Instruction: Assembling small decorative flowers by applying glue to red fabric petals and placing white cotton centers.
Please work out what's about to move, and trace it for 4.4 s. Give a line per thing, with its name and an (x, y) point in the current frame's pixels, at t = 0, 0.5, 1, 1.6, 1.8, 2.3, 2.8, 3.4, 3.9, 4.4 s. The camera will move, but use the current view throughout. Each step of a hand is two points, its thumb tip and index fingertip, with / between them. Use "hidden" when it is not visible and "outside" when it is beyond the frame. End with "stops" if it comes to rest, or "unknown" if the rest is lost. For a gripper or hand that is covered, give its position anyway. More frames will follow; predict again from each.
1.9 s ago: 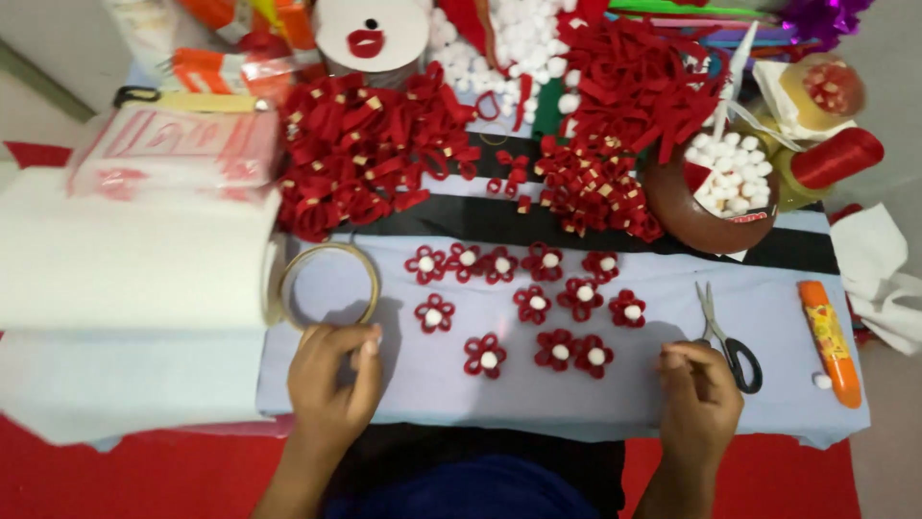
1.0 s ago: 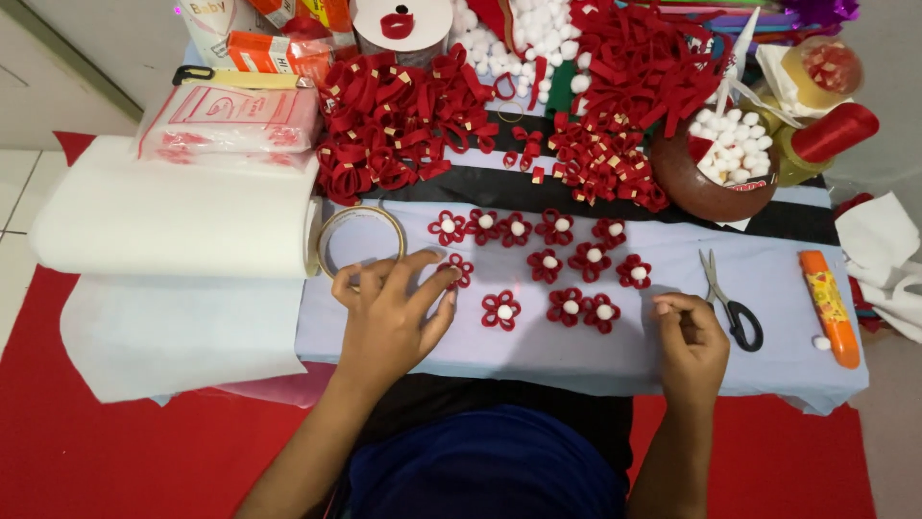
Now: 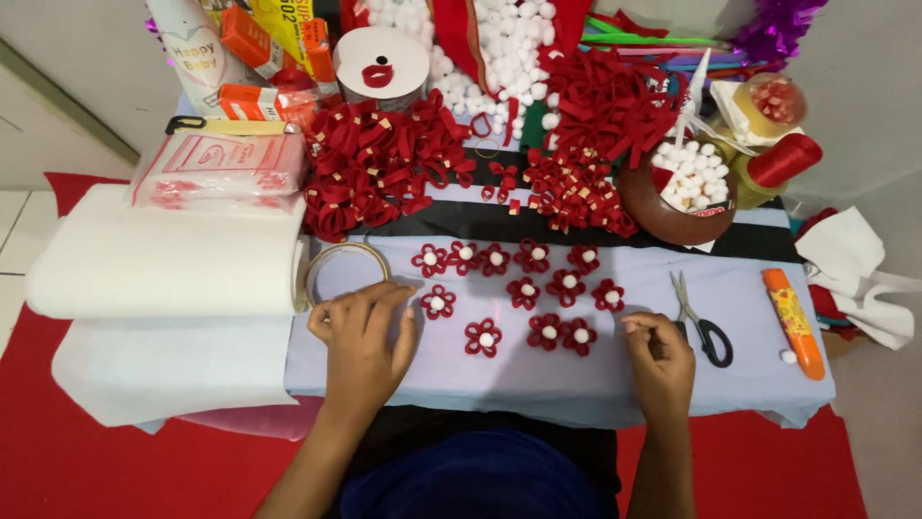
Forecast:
left hand: (411, 308)/(414, 291) (400, 304)/(401, 286) (400, 305)/(399, 286) (400, 308)/(397, 287) (397, 308)/(396, 288) (400, 308)/(399, 290) (401, 309)/(402, 292) (402, 315)/(403, 298) (404, 314)/(405, 299) (393, 318)/(397, 301)
right hand: (632, 327)/(622, 322) (630, 324)/(621, 323) (630, 323)/(621, 319) (626, 326)/(619, 323) (630, 327)/(622, 324) (653, 299)/(641, 297) (576, 197)/(572, 197) (558, 183)/(558, 182) (546, 191)/(546, 188) (605, 208)/(603, 212)

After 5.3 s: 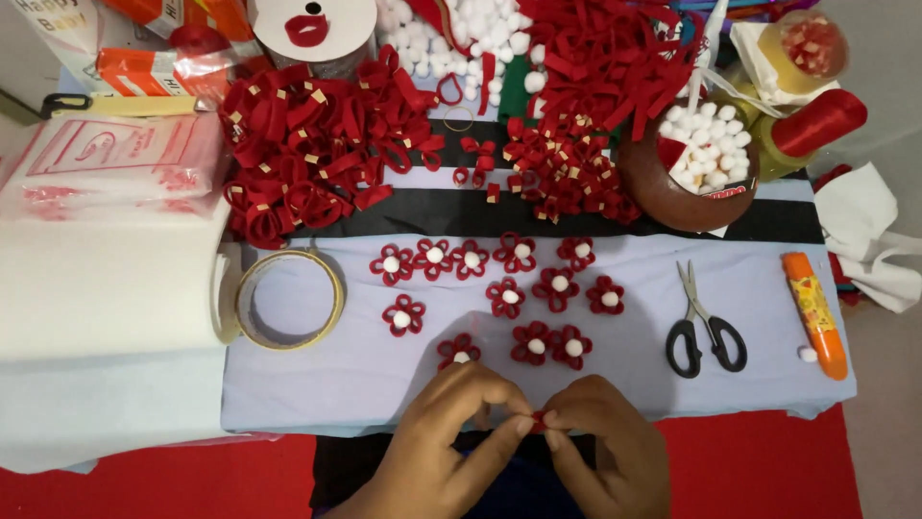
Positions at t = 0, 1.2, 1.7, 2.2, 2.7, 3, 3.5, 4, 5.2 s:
small red fabric petal loop: (539, 421) (634, 249) (623, 251) (627, 257) (630, 255) (629, 248) (627, 240) stops
left hand: (525, 421)/(524, 415) (352, 331)/(356, 327) (357, 336)/(364, 329) stops
right hand: (550, 426)/(544, 422) (637, 257)/(630, 257) (636, 250)/(623, 254) (627, 264)/(627, 265) (637, 268)/(627, 265) (628, 259)/(635, 260) (627, 257)/(621, 244) (620, 258)/(617, 228) (643, 201)/(640, 186)

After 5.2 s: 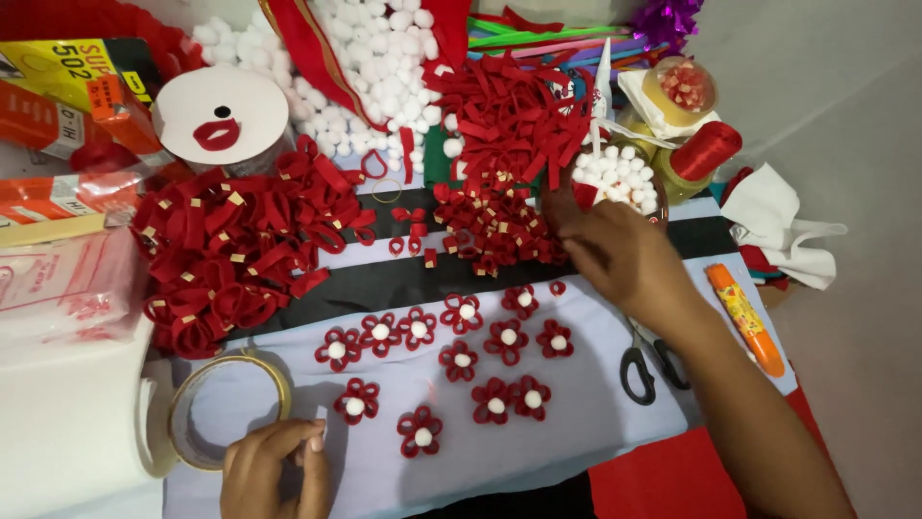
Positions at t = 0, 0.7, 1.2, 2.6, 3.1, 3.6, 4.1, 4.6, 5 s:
small red fabric petal loop: hidden (562, 221) (571, 210) (551, 222) (541, 223) (541, 233) (557, 311) (512, 465) (510, 465)
left hand: (312, 437)/(318, 423) (312, 436)/(322, 423) (321, 431)/(326, 422) (324, 433)/(329, 424) (326, 435)/(331, 423) (329, 434)/(333, 422) (322, 440)/(326, 429) (475, 492)/(470, 461) (501, 479)/(493, 456)
right hand: (569, 248)/(564, 234) (577, 224)/(576, 221) (579, 215)/(594, 215) (564, 223)/(548, 222) (568, 235)/(538, 217) (560, 244)/(529, 223) (562, 311)/(559, 305) (525, 454)/(515, 445) (526, 455)/(519, 448)

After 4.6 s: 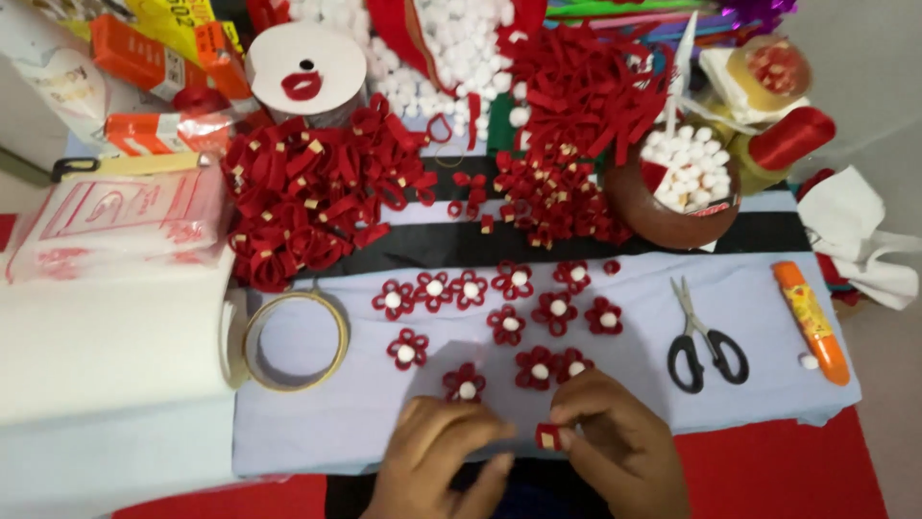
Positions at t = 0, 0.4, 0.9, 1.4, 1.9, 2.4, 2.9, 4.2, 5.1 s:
small red fabric petal loop: (549, 437) (549, 436) (547, 433) (541, 439) (545, 440) (641, 302) (624, 275) stops
left hand: (510, 458)/(506, 428) (539, 447)/(532, 424) (545, 438)/(533, 433) (530, 444)/(526, 436) (534, 448)/(529, 444) (454, 426)/(455, 409) (351, 393)/(353, 384) (359, 393)/(362, 384) (364, 391)/(368, 382)
right hand: (563, 429)/(554, 419) (564, 429)/(557, 422) (562, 428)/(558, 422) (553, 457)/(555, 441) (550, 452)/(549, 450) (650, 310)/(644, 305) (634, 286)/(627, 279) (645, 279)/(637, 258) (607, 213)/(598, 206)

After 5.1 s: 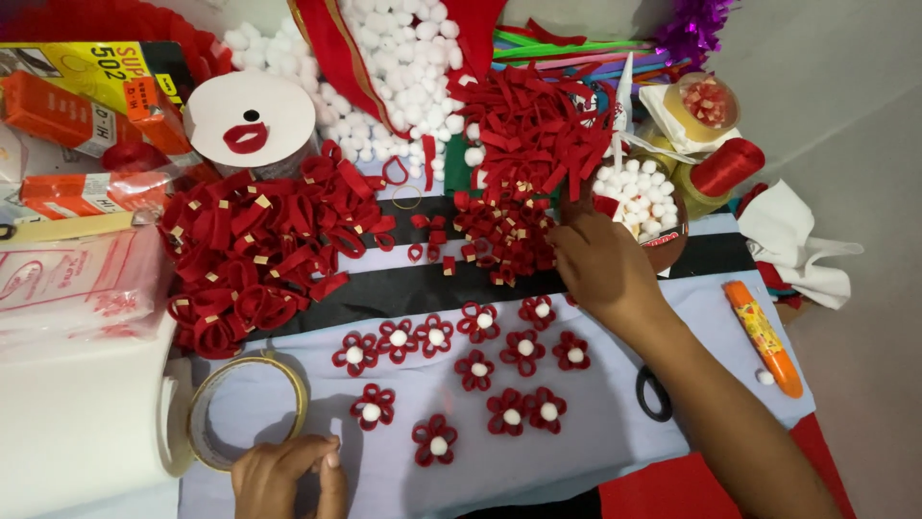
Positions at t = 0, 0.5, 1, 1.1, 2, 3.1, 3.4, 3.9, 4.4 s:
small red fabric petal loop: hidden hidden (564, 265) (559, 302) outside outside outside outside (587, 422)
small red fabric petal loop: hidden hidden hidden hidden (467, 504) outside outside outside outside
left hand: (327, 451)/(331, 441) (328, 451)/(332, 440) (332, 464)/(339, 453) (341, 470)/(347, 459) (458, 477)/(478, 470) (513, 514)/(513, 499) outside/(516, 512) outside/(516, 515) outside/(486, 505)
right hand: (563, 245)/(555, 238) (559, 260)/(555, 244) (576, 273)/(572, 273) (570, 313)/(567, 312) outside outside/(535, 501) outside/(541, 513) outside (598, 428)/(590, 425)

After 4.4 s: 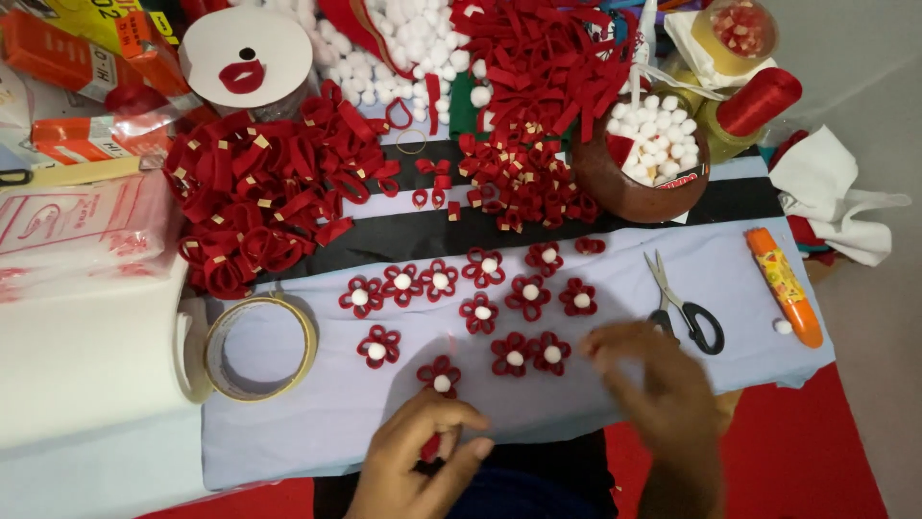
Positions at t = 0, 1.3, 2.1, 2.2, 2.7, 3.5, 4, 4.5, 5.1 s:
small red fabric petal loop: (586, 347) (584, 263) stops
small red fabric petal loop: (431, 447) (284, 412) (297, 407) (299, 407) (303, 407) (307, 429) (454, 431) (469, 441) (499, 457)
left hand: (487, 438)/(486, 426) (306, 384)/(314, 375) (323, 382)/(330, 375) (324, 380)/(330, 374) (328, 380)/(333, 374) (333, 406)/(342, 395) (403, 387)/(472, 359) (425, 447)/(484, 367) (477, 458)/(475, 452)
right hand: (600, 360)/(593, 357) (601, 272)/(605, 259) (609, 277)/(608, 262) (606, 277)/(605, 261) (605, 271)/(604, 263) (723, 310)/(717, 313) (490, 465)/(490, 435) (474, 451)/(480, 426) (511, 462)/(495, 455)

